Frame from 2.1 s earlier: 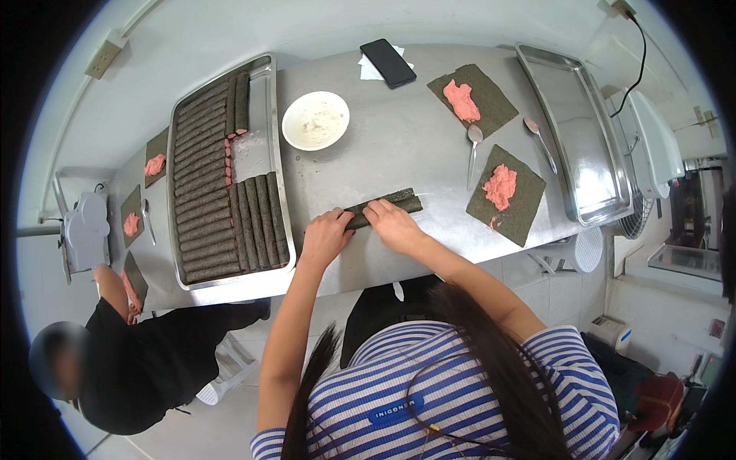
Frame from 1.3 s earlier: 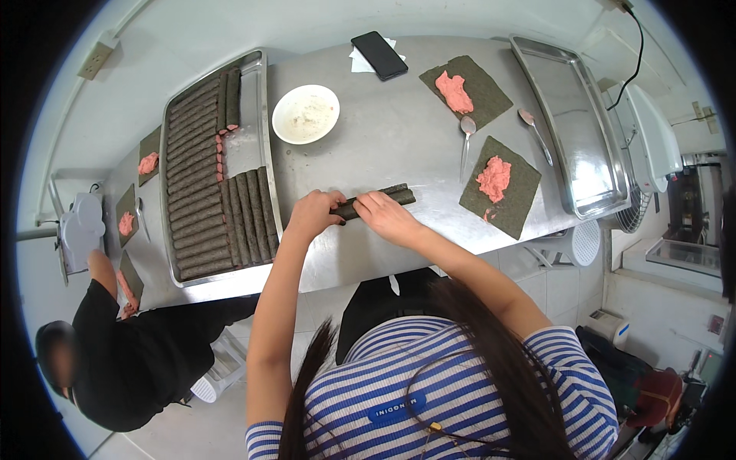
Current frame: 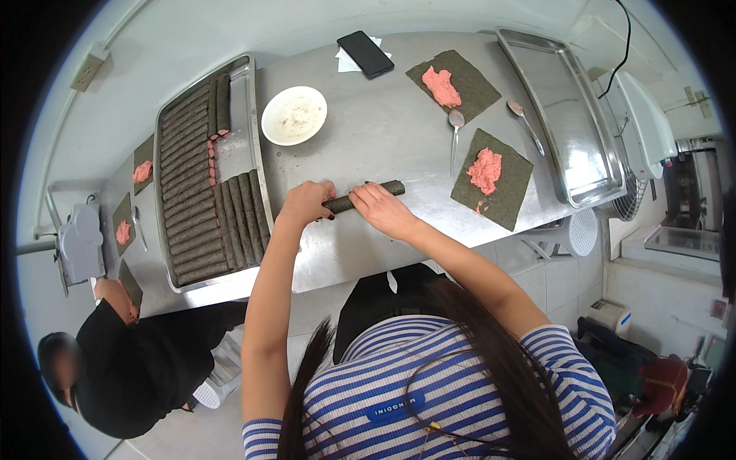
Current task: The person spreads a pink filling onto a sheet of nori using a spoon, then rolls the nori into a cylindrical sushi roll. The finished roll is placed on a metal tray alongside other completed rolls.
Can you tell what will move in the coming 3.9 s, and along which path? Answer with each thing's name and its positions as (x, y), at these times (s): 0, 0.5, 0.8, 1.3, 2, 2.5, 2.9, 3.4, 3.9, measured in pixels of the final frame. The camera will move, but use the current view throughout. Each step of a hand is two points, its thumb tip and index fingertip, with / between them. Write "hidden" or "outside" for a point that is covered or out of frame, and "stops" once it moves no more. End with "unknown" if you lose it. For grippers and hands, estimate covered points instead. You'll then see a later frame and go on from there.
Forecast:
metal spoon: (454, 136) (454, 136) (454, 136) (454, 136) (436, 162) (430, 161) (425, 159) (412, 183) (429, 172)
left hand: (328, 217)/(328, 197) (332, 211)/(329, 200) (329, 210)/(328, 198) (372, 203)/(373, 187) (379, 202)/(380, 186) (384, 201)/(384, 186) (386, 200)/(385, 185) unknown
right hand: (364, 208)/(355, 195) (365, 204)/(357, 189) (388, 196)/(383, 184) (403, 191)/(398, 177) (445, 179)/(442, 175) (417, 182)/(418, 180) (430, 167)/(432, 155) (418, 187)/(419, 183) (440, 176)/(444, 170)

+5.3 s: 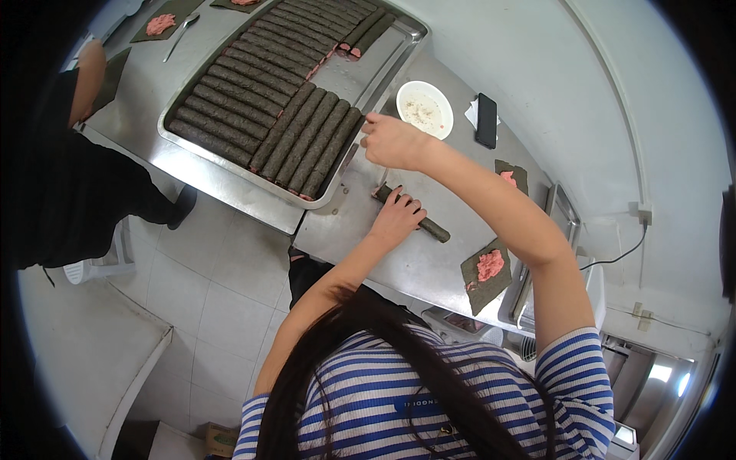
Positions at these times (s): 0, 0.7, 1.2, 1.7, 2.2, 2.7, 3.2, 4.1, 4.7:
dark green nori roll: (411, 214) (411, 213) (411, 214) (401, 210) (397, 208) (393, 207) (394, 209) (384, 268) (385, 275)
metal spoon: (383, 174) (399, 162) (410, 155) (495, 221) (493, 228) stops
left hand: (414, 228)/(420, 214) (413, 227)/(419, 215) (410, 229)/(420, 214) (372, 209)/(391, 190) (372, 202)/(384, 190) (369, 200)/(379, 190) (368, 201)/(375, 190) (336, 272)/(314, 282) (369, 294)/(363, 278)
right hand: (386, 153)/(389, 154) (385, 169)/(388, 170) (425, 144)/(418, 145) (483, 227)/(488, 220) (464, 221)/(483, 215) (399, 215)/(399, 211) (419, 228)/(421, 222) (390, 271)/(380, 267) (402, 273)/(393, 266)

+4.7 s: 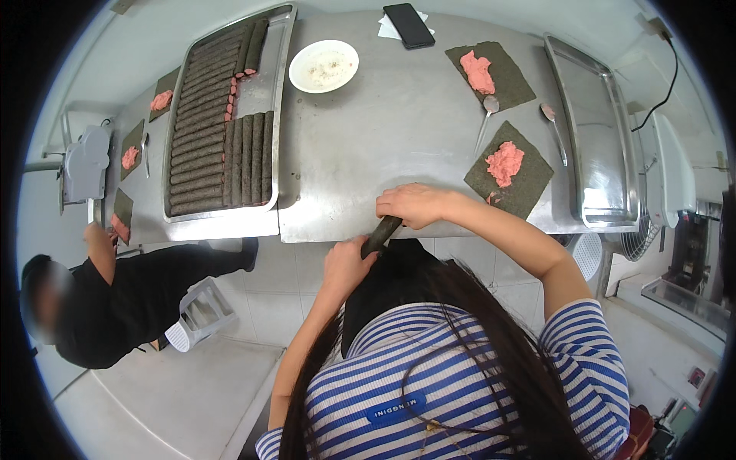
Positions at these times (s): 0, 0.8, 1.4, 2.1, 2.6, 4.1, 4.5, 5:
dark green nori roll: (385, 229) (511, 220) (557, 226) (319, 184) (276, 111) (269, 45) (280, 52) (282, 51)
left hand: (376, 255)/(366, 242) (498, 236)/(495, 219) (546, 242)/(539, 226) (289, 195)/(298, 183) (246, 102)/(263, 96) (236, 36)/(249, 26) (185, 103)/(191, 89) (170, 150)/(172, 129)
right hand: (403, 219)/(388, 216) (533, 223)/(527, 210) (578, 222)/(569, 212) (343, 189)/(328, 175) (283, 123)/(286, 106) (276, 51)/(289, 40) (282, 46)/(288, 33) (283, 44)/(288, 31)

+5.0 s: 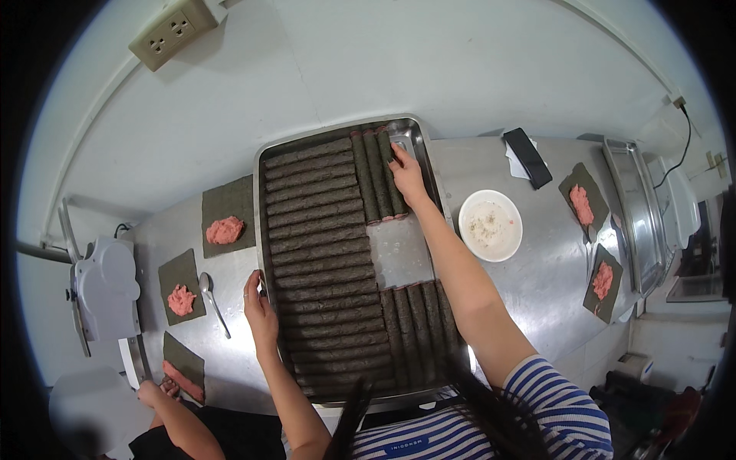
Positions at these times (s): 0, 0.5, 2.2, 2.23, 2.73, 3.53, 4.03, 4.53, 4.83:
metal spoon: (590, 246) (590, 246) (621, 259) (624, 263) (610, 280) (554, 305) (538, 332) (558, 313) (543, 294)
nori sheet with pink filling: (604, 283) (604, 283) (604, 283) (604, 283) (588, 281) (535, 308) (535, 304) stops
left hand: (259, 300)/(257, 272) (261, 297)/(258, 267) (566, 301)/(564, 288) (566, 299)/(563, 287) (559, 279)/(555, 272) (503, 337)/(502, 306) stops
right hand: (390, 162)/(390, 143) (388, 159)/(388, 141) (610, 256)/(609, 253) (611, 262)/(611, 259) (600, 277)/(599, 274) (553, 301)/(550, 295) (538, 333)/(536, 328) (559, 307)/(554, 304) (547, 280)/(538, 280)

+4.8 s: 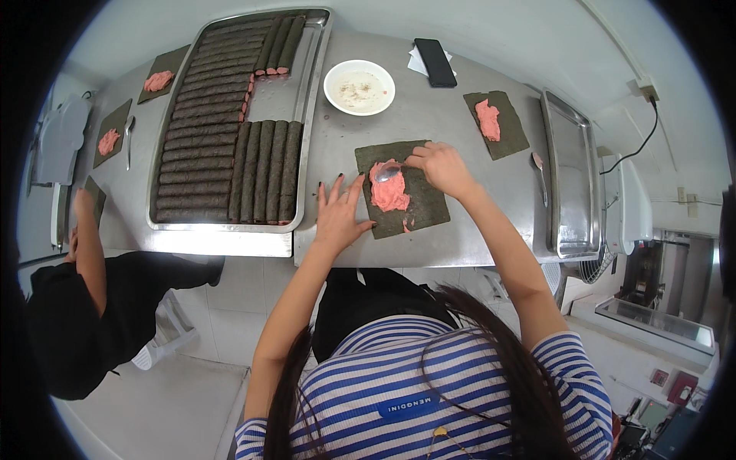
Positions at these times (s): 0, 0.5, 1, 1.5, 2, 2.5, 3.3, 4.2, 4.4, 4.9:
metal spoon: (406, 166) (401, 149) (393, 163) (392, 150) (391, 155) (395, 145) (419, 158) (407, 162) (403, 154) (401, 150)
right hand: (423, 168)/(411, 163) (418, 152)/(407, 148) (411, 168)/(399, 159) (407, 151)/(400, 151) (408, 156)/(399, 154) (411, 146)/(400, 146) (434, 165)/(424, 160) (425, 167)/(410, 160) (421, 158)/(407, 152) (419, 158)/(407, 152)

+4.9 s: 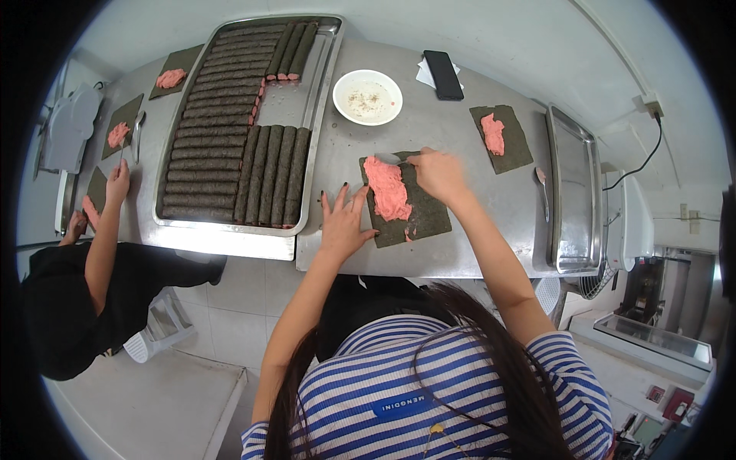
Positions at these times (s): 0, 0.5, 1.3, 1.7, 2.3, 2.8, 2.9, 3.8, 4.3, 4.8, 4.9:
metal spoon: (406, 161) (407, 206) (409, 230) (421, 236) (403, 219) (407, 236) (407, 237) (403, 201) (404, 208) (408, 167) (416, 185)
right hand: (423, 169)/(412, 163) (416, 225)/(418, 214) (418, 249)/(419, 241) (435, 253)/(432, 240) (413, 233)/(416, 223) (421, 248)/(421, 242) (423, 250)/(420, 242) (421, 213)/(412, 204) (418, 218)/(415, 211) (425, 181)/(412, 170) (436, 193)/(422, 182)

